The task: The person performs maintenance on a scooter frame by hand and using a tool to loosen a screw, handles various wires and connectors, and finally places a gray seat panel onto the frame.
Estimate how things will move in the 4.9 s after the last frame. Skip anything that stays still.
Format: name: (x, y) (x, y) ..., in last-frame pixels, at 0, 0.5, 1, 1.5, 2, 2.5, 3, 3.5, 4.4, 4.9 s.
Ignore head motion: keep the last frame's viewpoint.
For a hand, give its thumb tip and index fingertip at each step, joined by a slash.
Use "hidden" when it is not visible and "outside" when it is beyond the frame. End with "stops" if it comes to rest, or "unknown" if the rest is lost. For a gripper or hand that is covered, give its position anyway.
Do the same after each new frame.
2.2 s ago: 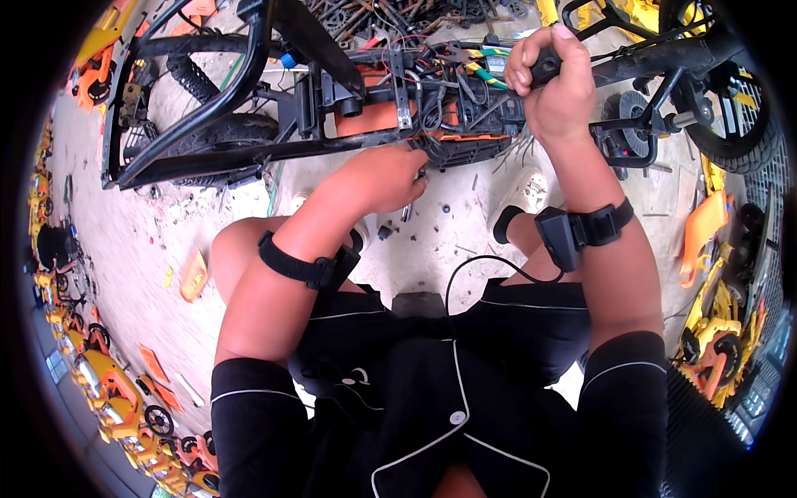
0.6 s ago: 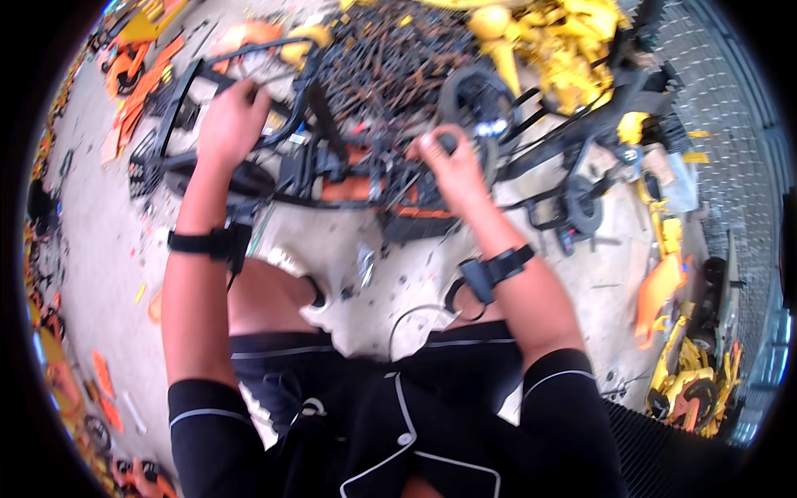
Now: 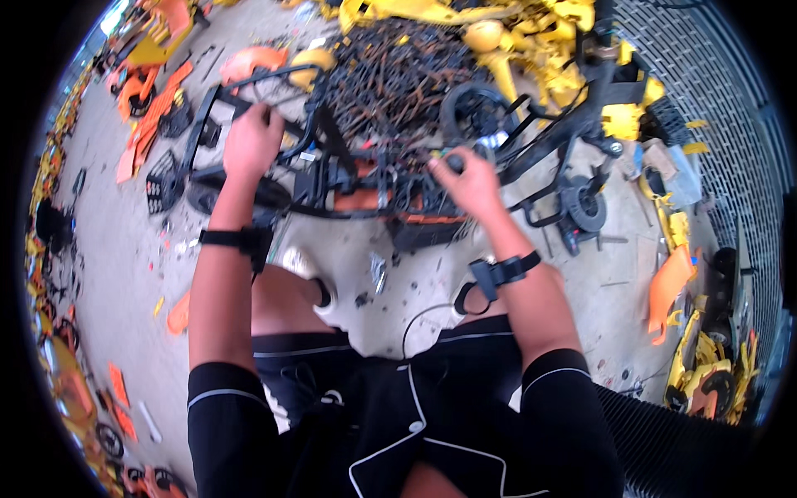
black-handled long screwdriver: (451, 163) (425, 190) (428, 181) (445, 192) (410, 239) (397, 240) (394, 246) stops
left hand: (278, 111)/(273, 115) (268, 115)/(269, 118) (274, 114)/(279, 118) (278, 116)/(282, 120) (301, 146)/(306, 137) (403, 240)/(402, 223) (400, 240)/(401, 225) (399, 240)/(400, 226) (398, 242)/(397, 232) (394, 245)/(396, 234)
right hand: (436, 163)/(450, 161) (423, 182)/(426, 180) (449, 159)/(448, 163) (462, 191)/(465, 183) (419, 255)/(411, 242) (408, 274)/(399, 251) (403, 280)/(396, 253) (404, 282)/(397, 255) (406, 281)/(400, 258) (407, 282)/(401, 260)

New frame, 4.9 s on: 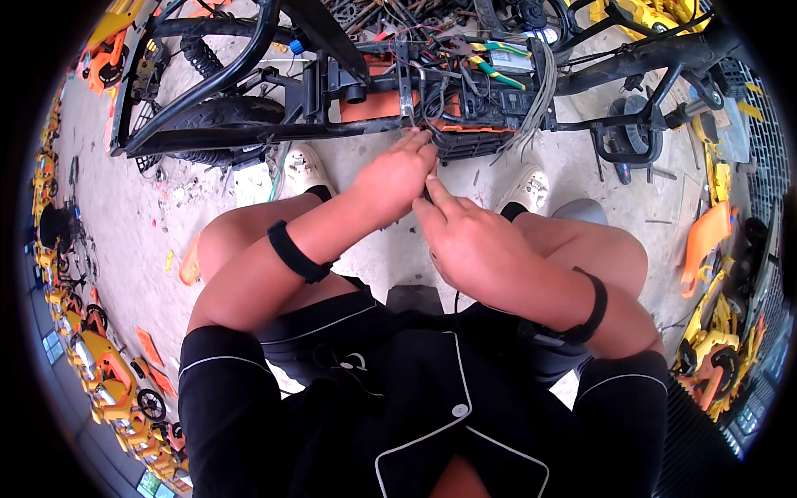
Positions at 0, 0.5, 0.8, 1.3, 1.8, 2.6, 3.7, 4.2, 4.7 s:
black-handled long screwdriver: (427, 182) (428, 180) (426, 170) (423, 162) (419, 156) (414, 166) (416, 140) (411, 169) (411, 166)
left hand: (422, 170)/(424, 154) (423, 170)/(427, 154) (425, 165)/(430, 142) (427, 158)/(433, 135) (422, 152)/(429, 133) (412, 162)/(418, 140) (416, 132)/(424, 109) (413, 132)/(418, 106) (399, 143)/(418, 109)
right hand: (445, 235)/(436, 205) (446, 236)/(437, 207) (447, 229)/(440, 201) (446, 217)/(440, 194) (441, 210)/(434, 186) (436, 223)/(427, 193) (434, 187)/(419, 153) (406, 215)/(406, 177) (408, 202)/(408, 176)

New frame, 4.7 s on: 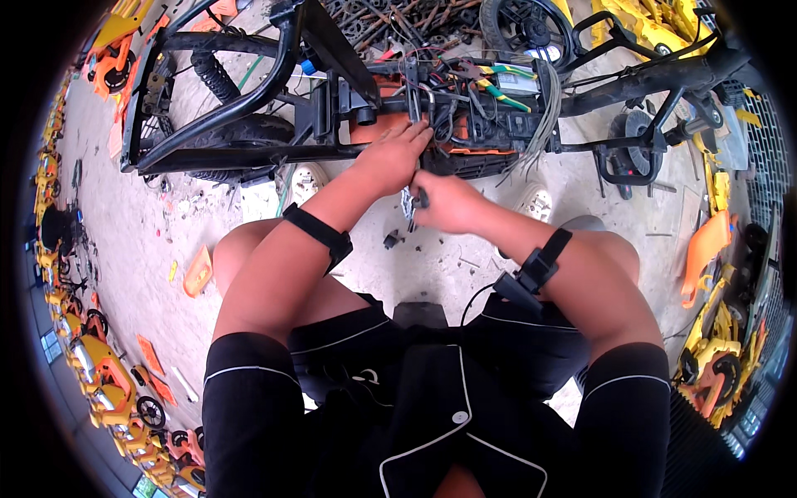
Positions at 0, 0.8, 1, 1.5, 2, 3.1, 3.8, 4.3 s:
black-handled long screwdriver: (421, 189) (418, 190) (413, 190) (426, 172) (425, 164) (427, 155) (426, 139) (421, 134)
left hand: (409, 166)/(428, 132) (404, 176)/(419, 141) (402, 183)/(413, 143) (382, 153)/(377, 149) (402, 163)/(409, 144) (278, 37)/(264, 22) (278, 40)/(271, 22) (277, 41)/(274, 22)
right hand: (418, 224)/(418, 199) (424, 210)/(427, 197) (418, 220)/(421, 205) (417, 206)/(420, 194) (412, 200)/(416, 191) (422, 187)/(422, 183) (420, 172)/(423, 166) (419, 163)/(421, 157)

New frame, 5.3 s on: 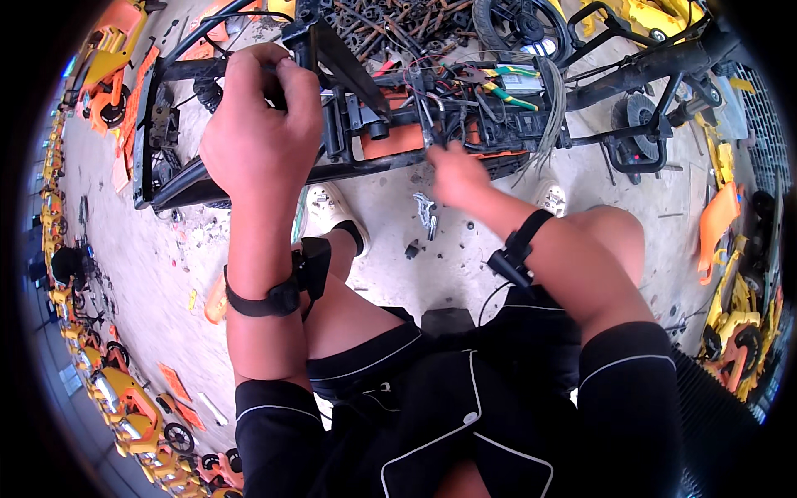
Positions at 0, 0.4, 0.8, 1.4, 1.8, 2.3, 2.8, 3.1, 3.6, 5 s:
black-handled long screwdriver: (436, 141) (438, 142) (440, 143) (432, 150) (434, 144) (433, 137) (430, 131) (450, 175) (597, 60) (548, 45)
left hand: (293, 62)/(285, 59) (297, 60)/(294, 59) (300, 59)/(296, 58) (301, 59)/(296, 58) (303, 59)/(297, 59) (309, 57)/(301, 55) (310, 56)/(300, 56) (308, 59)/(299, 57) (274, 71)/(269, 52) (493, 186)/(493, 168)
right hand: (441, 184)/(430, 163) (437, 185)/(432, 173) (432, 185)/(431, 174) (426, 188)/(424, 168) (425, 182)/(429, 171) (433, 157)/(446, 126) (423, 174)/(443, 149) (457, 222)/(470, 188) (576, 53)/(568, 65) (540, 54)/(538, 37)

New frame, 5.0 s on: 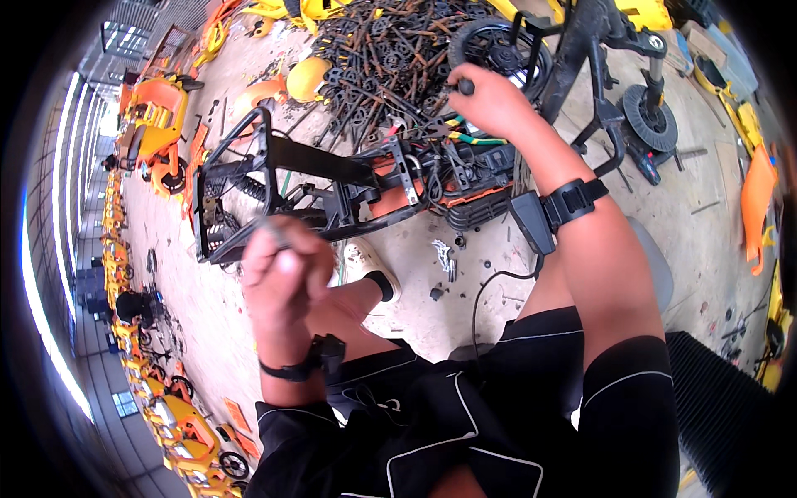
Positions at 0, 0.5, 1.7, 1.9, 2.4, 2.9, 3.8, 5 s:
black-handled long screwdriver: (462, 87) (435, 186) (400, 180) (401, 186) (404, 184) (393, 174) (379, 186) (366, 188)
green and yellow pliers: (464, 131) (464, 131) (464, 131) (459, 128) (456, 135) (431, 85) (390, 188) (362, 220)
left hand: (302, 246)/(321, 233) (430, 214)/(424, 208) (415, 218)/(409, 214) (414, 221)/(408, 216) (416, 224)/(409, 221) (407, 200)/(402, 198) (387, 193)/(404, 197) (369, 193)/(393, 187)
right hand: (454, 101)/(453, 83) (444, 196)/(435, 174) (474, 143)/(478, 129) (476, 140)/(478, 130) (475, 144)/(475, 133) (456, 90)/(461, 96) (403, 186)/(406, 189) (739, 190)/(726, 177)

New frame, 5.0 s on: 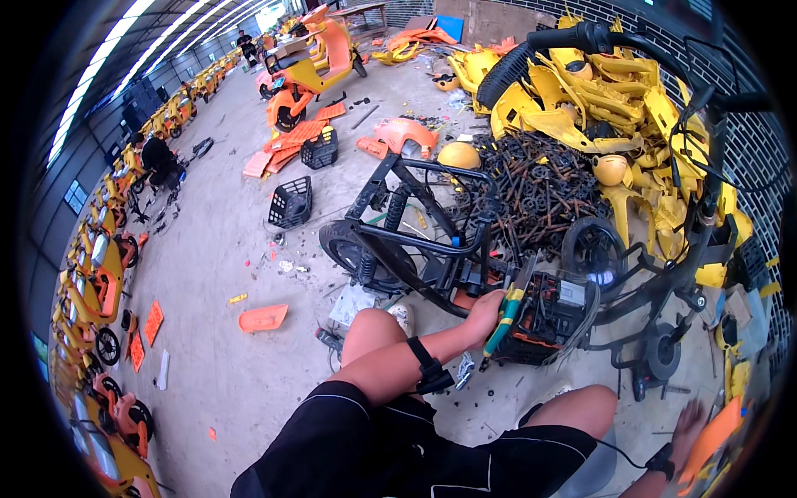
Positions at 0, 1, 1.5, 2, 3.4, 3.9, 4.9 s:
black-handled long screwdriver: (506, 286) (533, 313) (532, 309) (537, 301) (508, 304) stops
black scooter frame: (488, 289) (513, 299) (507, 298) (510, 294) (482, 293) stops
green and yellow pliers: (512, 305) (514, 341) (522, 344) (528, 323) (508, 347) stops
gray seat panel: (595, 467) (606, 449) (619, 443) (665, 439) (451, 138) (444, 166) (451, 132)
left hand: (506, 291)/(521, 299) (506, 325)/(510, 336) (513, 326)/(513, 338) (514, 304)/(515, 312) (504, 332)/(496, 332) (500, 333)/(492, 332) (503, 329)/(496, 326)
right hand: (703, 416)/(698, 406) (586, 475)/(583, 468) (621, 474)/(616, 471) (680, 439)/(669, 445) (469, 106)/(469, 139) (470, 158)/(474, 169) (461, 110)/(458, 110)

